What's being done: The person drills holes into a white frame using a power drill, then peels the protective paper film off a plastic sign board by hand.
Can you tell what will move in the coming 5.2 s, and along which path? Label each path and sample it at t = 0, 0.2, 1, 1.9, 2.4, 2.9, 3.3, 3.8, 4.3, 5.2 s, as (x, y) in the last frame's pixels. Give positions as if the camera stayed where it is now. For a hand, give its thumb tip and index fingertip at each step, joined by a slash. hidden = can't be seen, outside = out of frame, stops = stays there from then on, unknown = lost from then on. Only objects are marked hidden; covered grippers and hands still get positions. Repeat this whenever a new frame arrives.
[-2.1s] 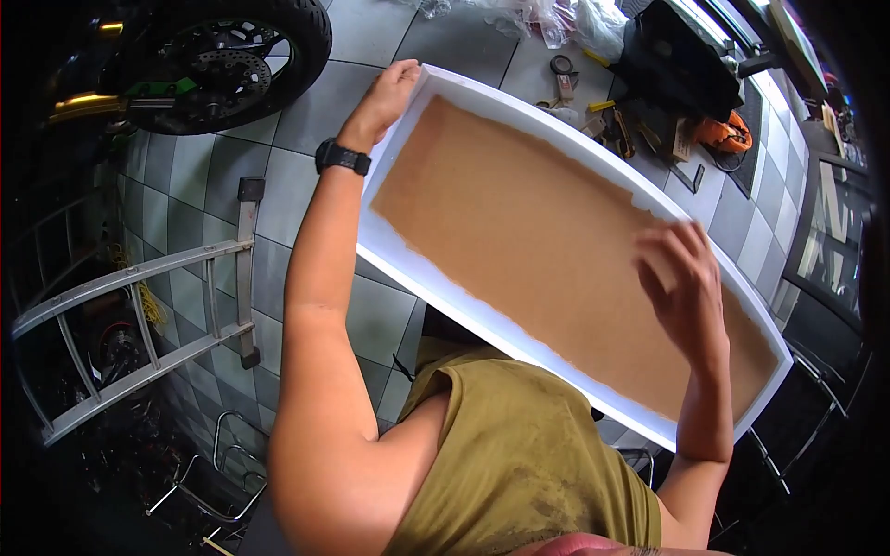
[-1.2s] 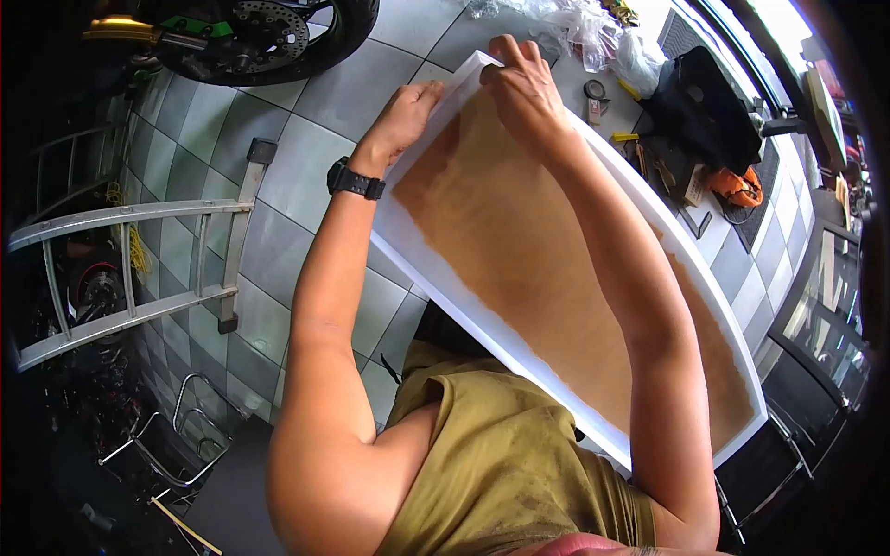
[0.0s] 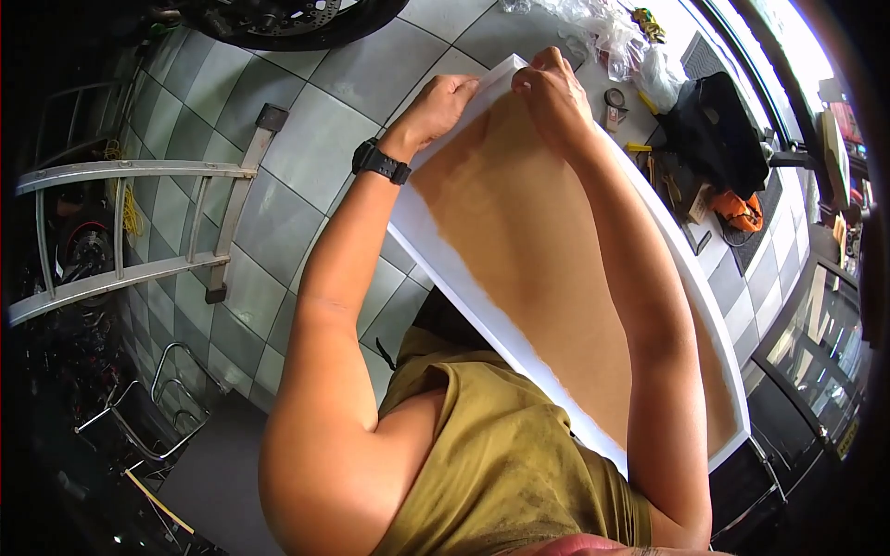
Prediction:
large brown protective paper sheet: (549, 264) (549, 264) (558, 262) (556, 268) (558, 266) (586, 258) (592, 275) stops
torn brown paper scraps: hidden hidden hidden hidden hidden (589, 323) (707, 343) (726, 198) (691, 206) (687, 208)
left hand: (476, 84)/(488, 89) (475, 82)/(485, 89) (471, 79)/(482, 87) (467, 83)/(472, 86) (455, 86)/(458, 79) (459, 84)/(459, 74) (508, 98)/(510, 81) (470, 106)/(494, 89) stops
right hand: (525, 87)/(520, 86) (532, 86)/(522, 79) (525, 91)/(524, 88) (519, 130)/(514, 126) (518, 135)/(514, 136) (660, 361)/(643, 357) (784, 359)/(786, 333) (732, 210)/(733, 195) (700, 221)/(701, 204) (699, 222)/(699, 207)

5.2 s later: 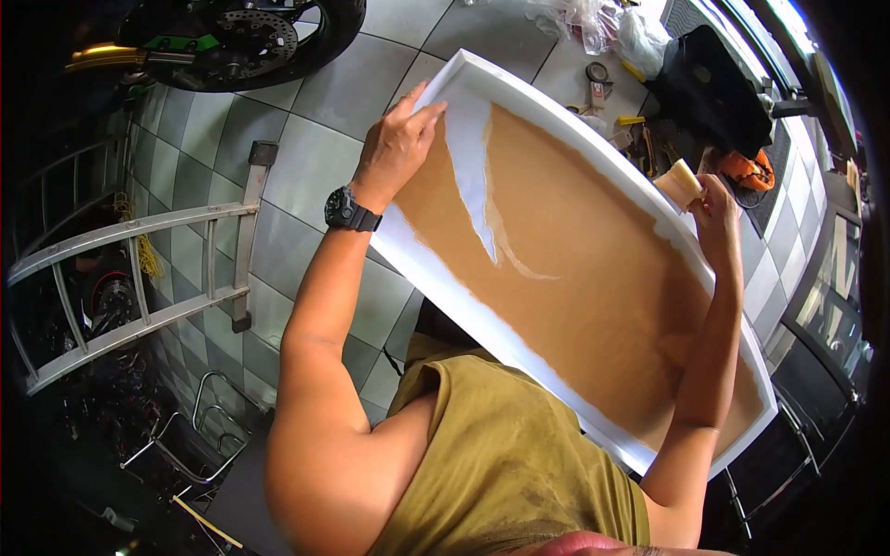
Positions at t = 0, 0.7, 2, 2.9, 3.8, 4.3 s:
torn brown paper scraps: (679, 185) (677, 185) (677, 189) (674, 183) (552, 292) (662, 342)
torn brown paper strip: hidden (432, 179) (428, 195) (453, 292) (562, 341) (629, 357)
left hand: (430, 118)/(445, 101) (434, 110)/(437, 105) (381, 168)/(403, 162) (438, 332)/(469, 338) (501, 221)/(494, 201) (484, 224)/(479, 217)
right hand: (694, 198)/(692, 181) (692, 197)/(690, 182) (691, 201)/(688, 187) (688, 195)/(683, 182) (576, 301)/(569, 299) (638, 348)/(629, 345)

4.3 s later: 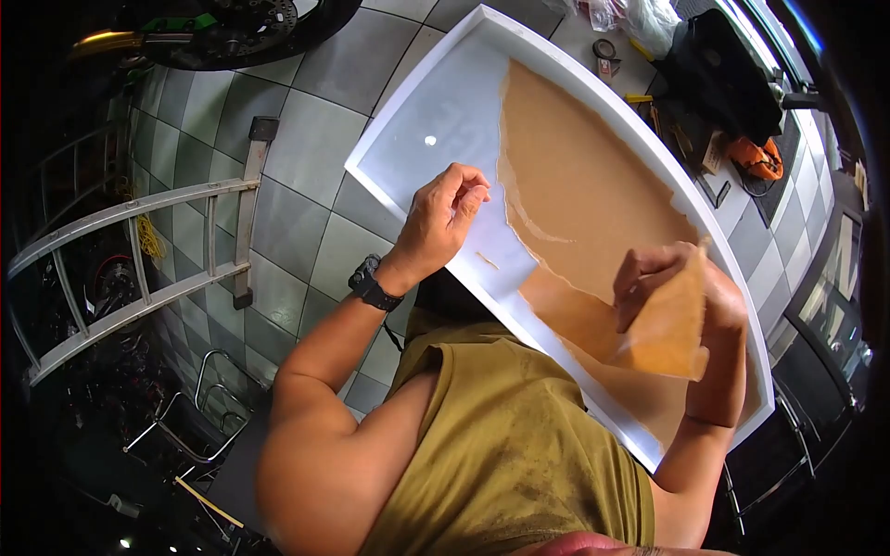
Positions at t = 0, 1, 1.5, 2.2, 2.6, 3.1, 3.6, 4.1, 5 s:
large brown protective paper sheet: (605, 229) (605, 229) (605, 229) (605, 229) (605, 229) (588, 253) (590, 252) (599, 253) (649, 306)
torn brown paper scraps: (667, 320) (482, 126) (352, 57) (411, 80) (408, 83) (406, 81) (392, 80) (414, 91) (455, 116)
torn brown paper strip: (633, 334) (482, 126) hidden hidden hidden hidden hidden hidden hidden
left hand: (484, 191)/(479, 184) (467, 120)/(530, 98) (346, 65)/(356, 33) (435, 77)/(420, 78) (430, 79)/(414, 77) (434, 75)/(412, 80) (421, 77)/(404, 63) (454, 138)/(465, 90) (463, 137)/(471, 92)
right hand: (642, 324)/(633, 320) (540, 162)/(535, 133) (555, 65)/(526, 40) (529, 98)/(502, 79) (520, 98)/(496, 79) (505, 74)/(498, 66) (505, 90)/(498, 75) (509, 105)/(511, 101) (663, 414)/(666, 406)

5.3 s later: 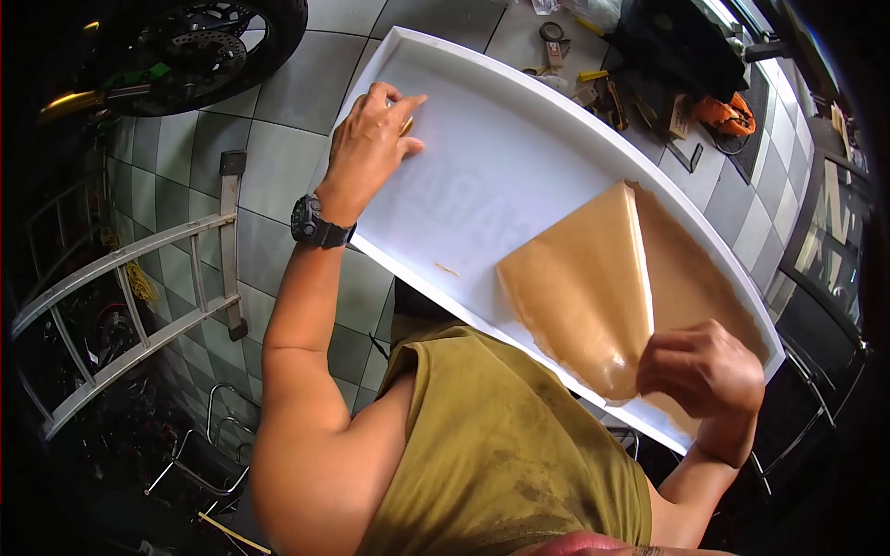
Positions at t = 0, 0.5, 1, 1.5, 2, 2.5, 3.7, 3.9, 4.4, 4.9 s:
large brown protective paper sheet: (619, 285) (584, 256) (584, 256) (584, 256) (584, 256) (584, 256) (584, 256) (584, 256) (603, 314) (669, 357)
torn brown paper scraps: (406, 125) (383, 132) (364, 142) (353, 144) (360, 146) (379, 153) (421, 160) (379, 138) (498, 147) (516, 158)
left hand: (413, 142)/(417, 97) (401, 126)/(396, 99) (388, 132)/(380, 112) (376, 131)/(368, 114) (383, 135)/(375, 118) (366, 122)/(378, 104) (410, 112)/(450, 118) (381, 96)/(392, 121) (511, 179)/(530, 118) (515, 180)/(544, 124)
right hand: (647, 389)/(646, 382) (475, 278)/(471, 268) (485, 283)/(449, 264) (486, 283)/(450, 264) (456, 271)/(451, 264) (449, 263)/(453, 255) (425, 145)/(422, 113) (492, 167)/(469, 109) (617, 310)/(621, 305) (682, 435)/(688, 412)

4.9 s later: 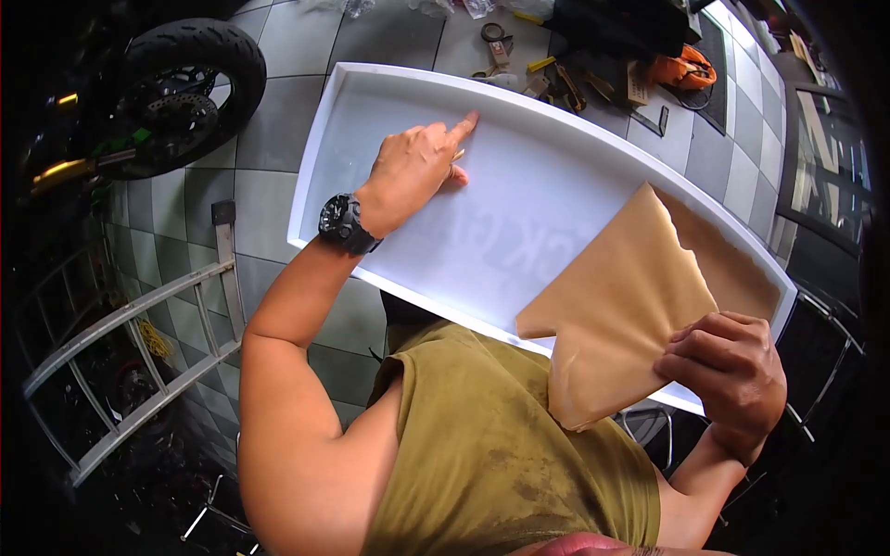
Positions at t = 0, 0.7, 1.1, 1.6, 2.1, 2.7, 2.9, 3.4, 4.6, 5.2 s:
large brown protective paper sheet: (633, 306) (737, 332) (775, 362) (780, 377) (725, 350) (751, 376) (752, 388) (754, 419) (837, 353) (776, 24)
torn brown paper scraps: (458, 154) hidden hidden hidden hidden hidden hidden hidden (760, 249) (739, 91)
left hand: (461, 175)/(476, 116) (552, 240)/(598, 192) (549, 245)/(602, 195) (590, 266)/(630, 211) (660, 323)/(698, 297) (657, 315)/(704, 266) (658, 314)/(705, 265) (659, 304)/(701, 260) (758, 296)/(767, 202) (754, 32)/(752, 25)
right hand: (673, 390)/(672, 362) (766, 431)/(790, 400) unknown

